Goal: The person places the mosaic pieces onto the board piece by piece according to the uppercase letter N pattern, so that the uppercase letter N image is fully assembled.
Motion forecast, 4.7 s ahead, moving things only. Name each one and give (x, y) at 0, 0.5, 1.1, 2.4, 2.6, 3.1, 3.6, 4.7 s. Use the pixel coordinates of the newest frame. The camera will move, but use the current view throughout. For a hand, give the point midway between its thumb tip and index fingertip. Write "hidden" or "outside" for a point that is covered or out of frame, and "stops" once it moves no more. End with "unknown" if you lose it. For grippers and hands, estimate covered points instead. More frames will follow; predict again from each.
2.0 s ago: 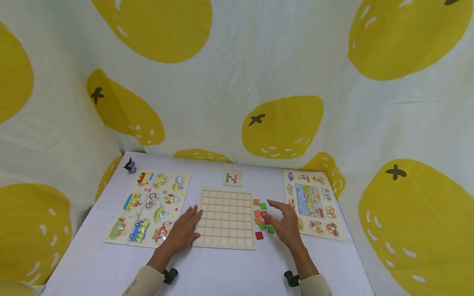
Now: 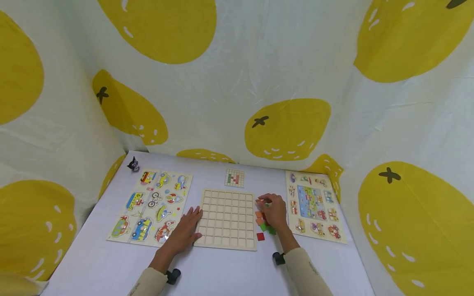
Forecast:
orange square mosaic tile: (258, 202) (242, 206) (235, 209) stops
orange square mosaic tile: (258, 215) hidden hidden (259, 214) (259, 214) (260, 213) (242, 215) (235, 217)
right hand: (263, 201) (248, 206) (241, 208) (264, 214) (263, 214) (263, 212) (249, 215) (247, 212)

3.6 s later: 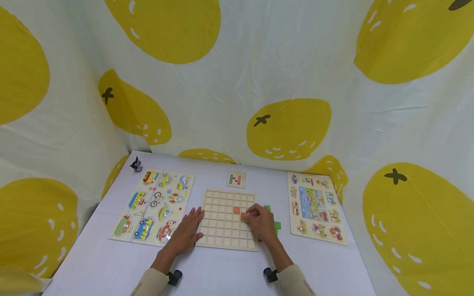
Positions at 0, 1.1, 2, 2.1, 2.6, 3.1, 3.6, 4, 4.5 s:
orange square mosaic tile: hidden hidden (260, 222) (260, 222) (262, 221) (251, 221) (239, 224) stops
right hand: (250, 215) (248, 212) (265, 223) (265, 223) (265, 221) (256, 221) (244, 223) (242, 224) (246, 223)

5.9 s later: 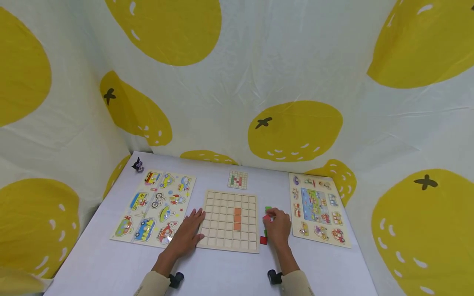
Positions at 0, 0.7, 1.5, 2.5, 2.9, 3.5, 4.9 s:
red square mosaic tile: (270, 218) (259, 218) (237, 234) stops
red square mosaic tile: (272, 224) (272, 224) (272, 224) (272, 224) (272, 225) (273, 225) (232, 226)
right hand: (270, 215) (265, 217) (244, 232) (270, 224) (276, 225) (275, 224) (237, 225)

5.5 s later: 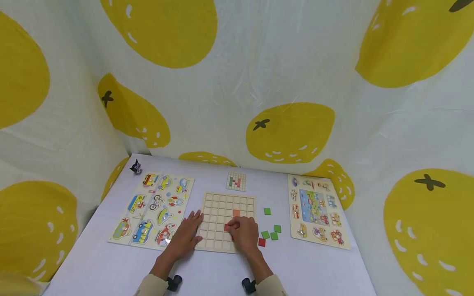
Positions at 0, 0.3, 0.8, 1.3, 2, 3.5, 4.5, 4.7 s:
red square mosaic tile: (262, 243) (262, 242) (262, 242) (265, 245) (264, 245) (221, 219) stops
right hand: (233, 227) (239, 225) (260, 241) (267, 247) (265, 246) (226, 217) (251, 221) (263, 227)

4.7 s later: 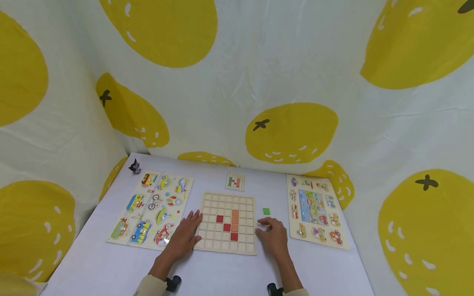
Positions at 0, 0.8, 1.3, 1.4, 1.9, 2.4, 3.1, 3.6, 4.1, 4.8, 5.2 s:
green square mosaic tile: hidden (263, 232) (247, 222) (242, 221) (223, 215) (215, 211) stops
right hand: (262, 227) (266, 233) (253, 221) (249, 220) (229, 215) (221, 210) (218, 211) (228, 208) (261, 222) (277, 235) (273, 233)

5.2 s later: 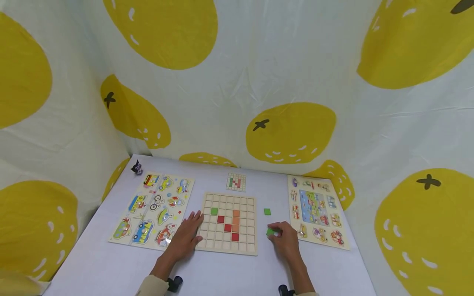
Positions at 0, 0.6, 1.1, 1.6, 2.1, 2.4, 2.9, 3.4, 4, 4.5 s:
green square mosaic tile: (270, 232) (255, 226) (231, 223) (216, 219) stops
green square mosaic tile: (267, 211) (267, 211) (267, 211) (267, 211) (267, 211) (267, 211) (267, 211) (268, 210) (267, 213) (255, 215)
right hand: (274, 233) (262, 227) (238, 225) (222, 219) (219, 218) (220, 219) (247, 207) (269, 208) (270, 213) (260, 214)

